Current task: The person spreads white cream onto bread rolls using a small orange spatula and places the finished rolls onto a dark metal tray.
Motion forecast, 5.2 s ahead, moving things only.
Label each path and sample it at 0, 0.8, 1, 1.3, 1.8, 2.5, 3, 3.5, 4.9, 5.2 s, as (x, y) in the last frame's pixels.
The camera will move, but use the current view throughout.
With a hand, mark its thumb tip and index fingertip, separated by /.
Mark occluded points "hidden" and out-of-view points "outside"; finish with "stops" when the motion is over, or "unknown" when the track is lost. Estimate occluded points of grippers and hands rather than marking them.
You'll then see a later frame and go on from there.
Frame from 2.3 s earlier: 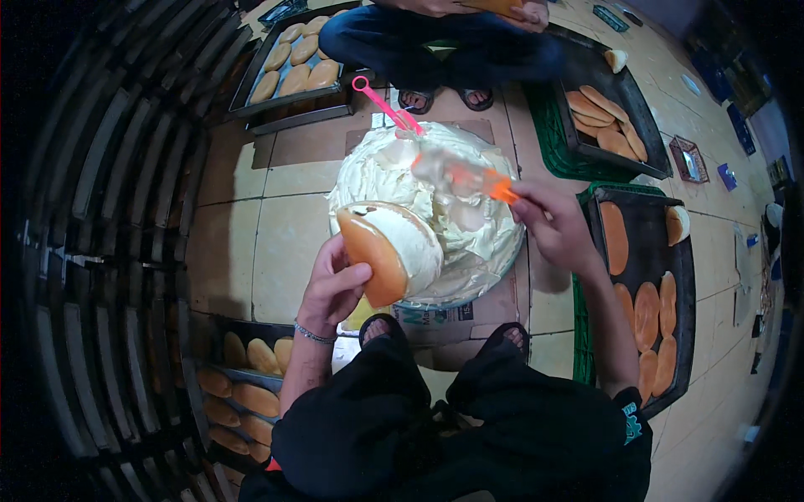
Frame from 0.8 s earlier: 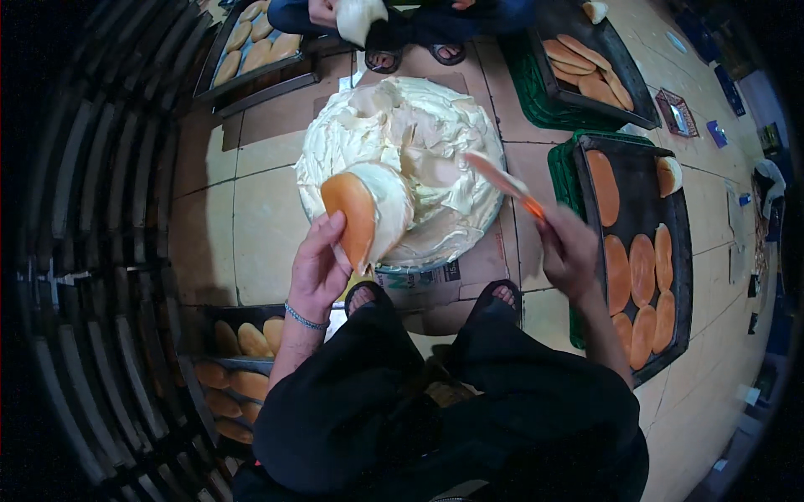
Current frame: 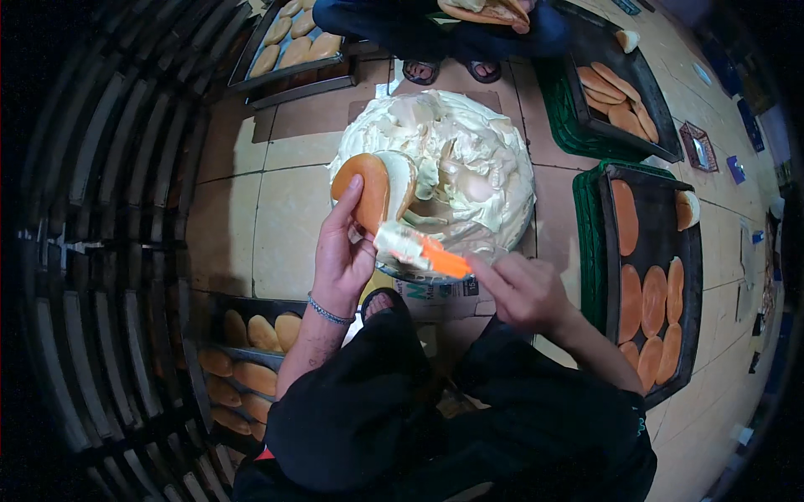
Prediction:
small orange spatula: (436, 256) (462, 236) (479, 186) (462, 242) (460, 212) (467, 233) (469, 196) (459, 191) (515, 170) (515, 170)
oval bread roll: (373, 191) (389, 204) (397, 214) (383, 206) (397, 199) (360, 195) (383, 239) (385, 240) (501, 227) (649, 230)
left hand: (349, 185)/(372, 176) (342, 194)/(378, 179) (342, 202)/(385, 188) (349, 206)/(378, 188) (402, 220)/(382, 176) (379, 223)/(348, 181) (341, 251)/(374, 209) (342, 250)/(382, 207) (477, 268)/(469, 204) (575, 280)/(572, 222)
right hand: (500, 279)/(475, 253) (492, 252)/(484, 235) (493, 223)/(490, 209) (488, 261)/(482, 246) (484, 250)/(477, 231) (504, 267)/(491, 240) (511, 220)/(499, 196) (497, 219)/(488, 201) (549, 257)/(593, 168) (627, 261)/(669, 222)

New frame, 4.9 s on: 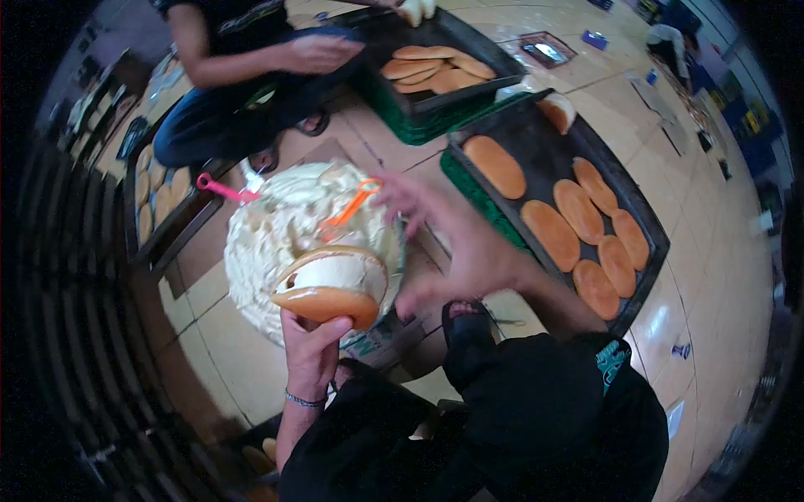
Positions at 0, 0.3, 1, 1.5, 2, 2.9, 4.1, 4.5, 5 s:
small orange spatula: (348, 212) (348, 212) (348, 212) (348, 212) (348, 212) (348, 212) (348, 212) (348, 212) (329, 232)
oval bread roll: (332, 287) (496, 176) (545, 116) stops
oval bread roll: (495, 166) (495, 166) (495, 166) (495, 166) (483, 199) (349, 326) (332, 314) (330, 312) (280, 337)
left hand: (349, 323)/(320, 273) (454, 270)/(425, 220) (457, 336)/(452, 286) (455, 338)/(451, 288) (417, 268)/(448, 262) (310, 319)/(311, 298) (300, 332)/(301, 293) (339, 340)/(310, 297) (263, 356)/(262, 332)
right hand: (387, 283)/(373, 183) (502, 215)/(526, 146) (546, 128)/(570, 107) (500, 174)/(518, 142) (512, 195)/(503, 188) (372, 315)/(333, 284) (353, 328)/(329, 292) (347, 336)/(328, 290) (349, 233)/(344, 214)

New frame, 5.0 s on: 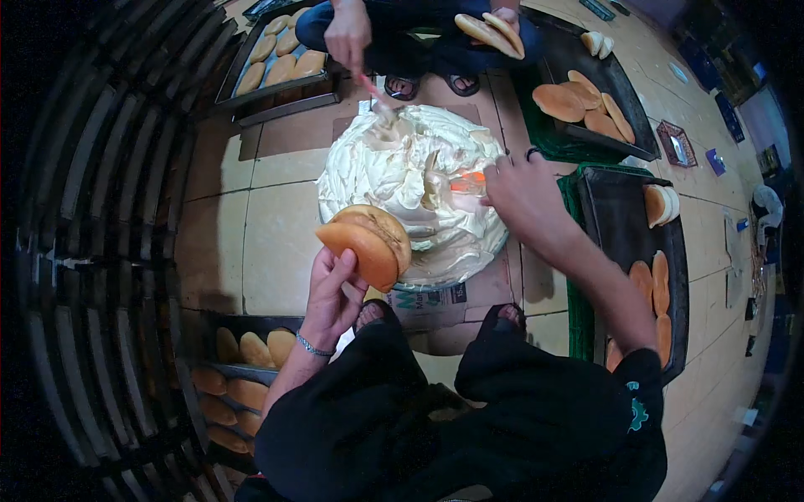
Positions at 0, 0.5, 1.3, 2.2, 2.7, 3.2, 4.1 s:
small orange spatula: (472, 182) (524, 210) (504, 210) (458, 233) (472, 206) (418, 238) (443, 229)
oval bread roll: (366, 246) (353, 257) (372, 251) (404, 253) (381, 241) (349, 212) (359, 218)
left hand: (345, 254)/(352, 232) (322, 265)/(340, 249) (330, 257)/(354, 246) (357, 240)/(389, 228) (357, 248)/(368, 226) (335, 218)/(347, 202) (371, 236)/(331, 202)
right hand: (490, 194)/(497, 176) (549, 220)/(550, 220) (521, 218)/(518, 235) (485, 246)/(469, 220) (533, 226)/(503, 202) (483, 269)/(453, 242) (476, 254)/(460, 235)

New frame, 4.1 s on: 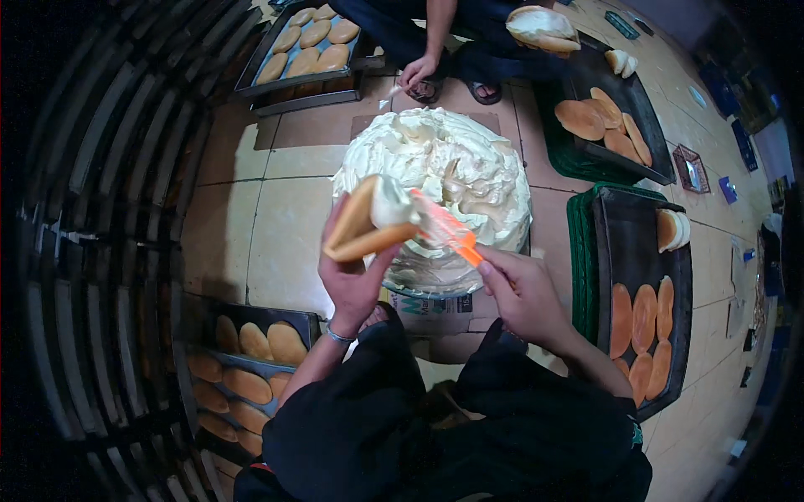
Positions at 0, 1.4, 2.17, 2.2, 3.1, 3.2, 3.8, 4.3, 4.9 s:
small orange spatula: (457, 238) (539, 300) (476, 285) (489, 274) (444, 257) (438, 275) (481, 222) (529, 269) (549, 277)
oval bread roll: (372, 220) (394, 244) (402, 248) (401, 248) (377, 215) (374, 207) (398, 238) (357, 226) (380, 237)
left hand: (384, 240)/(346, 201) (351, 238)/(379, 223) (355, 241)/(388, 224) (357, 240)/(389, 224) (356, 206)/(373, 196) (352, 199)/(368, 190) (362, 218)/(391, 208) (326, 227)/(340, 212) (350, 235)/(369, 224)
right hand: (489, 267)/(474, 246) (545, 320)/(546, 304) (526, 291)/(519, 271) (527, 288)/(520, 268) (507, 290)/(483, 262) (500, 299)/(474, 274) (516, 248)/(509, 228) (532, 297)/(534, 278) (547, 305)/(547, 296)

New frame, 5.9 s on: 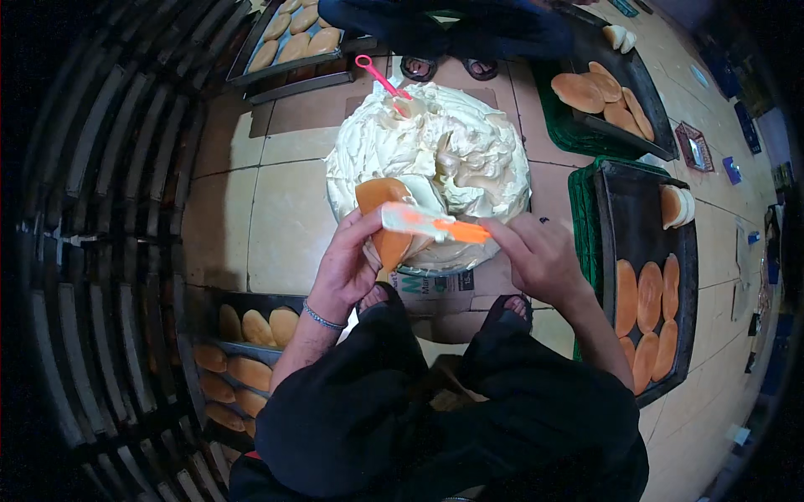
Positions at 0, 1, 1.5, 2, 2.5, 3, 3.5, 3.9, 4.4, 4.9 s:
small orange spatula: (447, 228) (507, 185) (521, 196) (494, 174) (518, 173) stops
oval bread roll: (397, 217) (402, 226) (388, 225) (398, 235) (628, 224) (660, 203) stops
oval bread roll: (671, 286) (671, 286) (671, 286) (671, 286) (671, 286) (671, 286) (671, 286) (676, 288) (670, 281) (664, 304)
left hand: (376, 209)/(393, 198) (400, 252)/(397, 205) (367, 250)/(376, 205) (421, 277)/(409, 196) (587, 275)/(582, 208) (544, 288)/(549, 246) (538, 289)/(543, 249) (534, 287)/(541, 254) (541, 287)/(548, 268) (539, 286)/(546, 271)
right hand: (513, 246)/(490, 220) (551, 220)/(533, 197) (551, 219)/(537, 205) (514, 201)/(522, 142) (620, 260)/(666, 220) (652, 210)/(679, 213) (667, 241)/(682, 242) (678, 286)/(675, 285) (676, 296)/(677, 291) (662, 322)/(665, 312)

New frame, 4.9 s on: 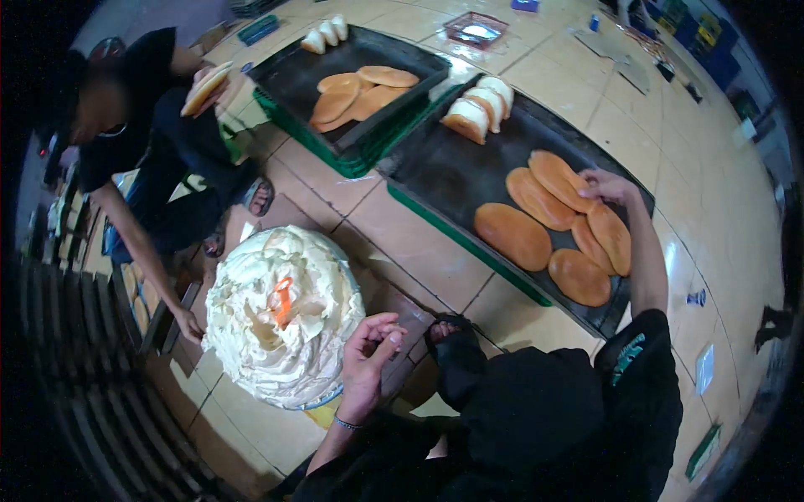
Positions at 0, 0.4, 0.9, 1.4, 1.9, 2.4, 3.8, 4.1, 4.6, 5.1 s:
small orange spatula: (283, 302) (283, 302) (283, 302) (283, 302) (283, 302) (283, 302) (272, 327) (284, 309) (371, 295) (376, 331)
oval bread roll: (562, 181) (552, 175) (555, 177) (554, 173) (382, 316) (313, 368) (264, 400) (269, 417) (272, 418) (280, 415)
left hand: (399, 337)/(397, 318) (390, 335)/(389, 320) (393, 334)/(395, 320) (395, 334)/(398, 320) (365, 316)/(379, 299) (311, 375)/(301, 346) (260, 426)/(254, 408) (263, 443)/(261, 429) (265, 444)/(265, 429) (269, 441)/(272, 429)
right hand: (578, 193)/(573, 180) (568, 178)/(563, 170) (577, 201)/(575, 190) (577, 184)/(576, 174) (437, 356)/(408, 359) (371, 388)/(346, 381) (305, 306)/(287, 297) (327, 277)/(326, 274) (408, 281)/(410, 277) (402, 324)/(411, 334)

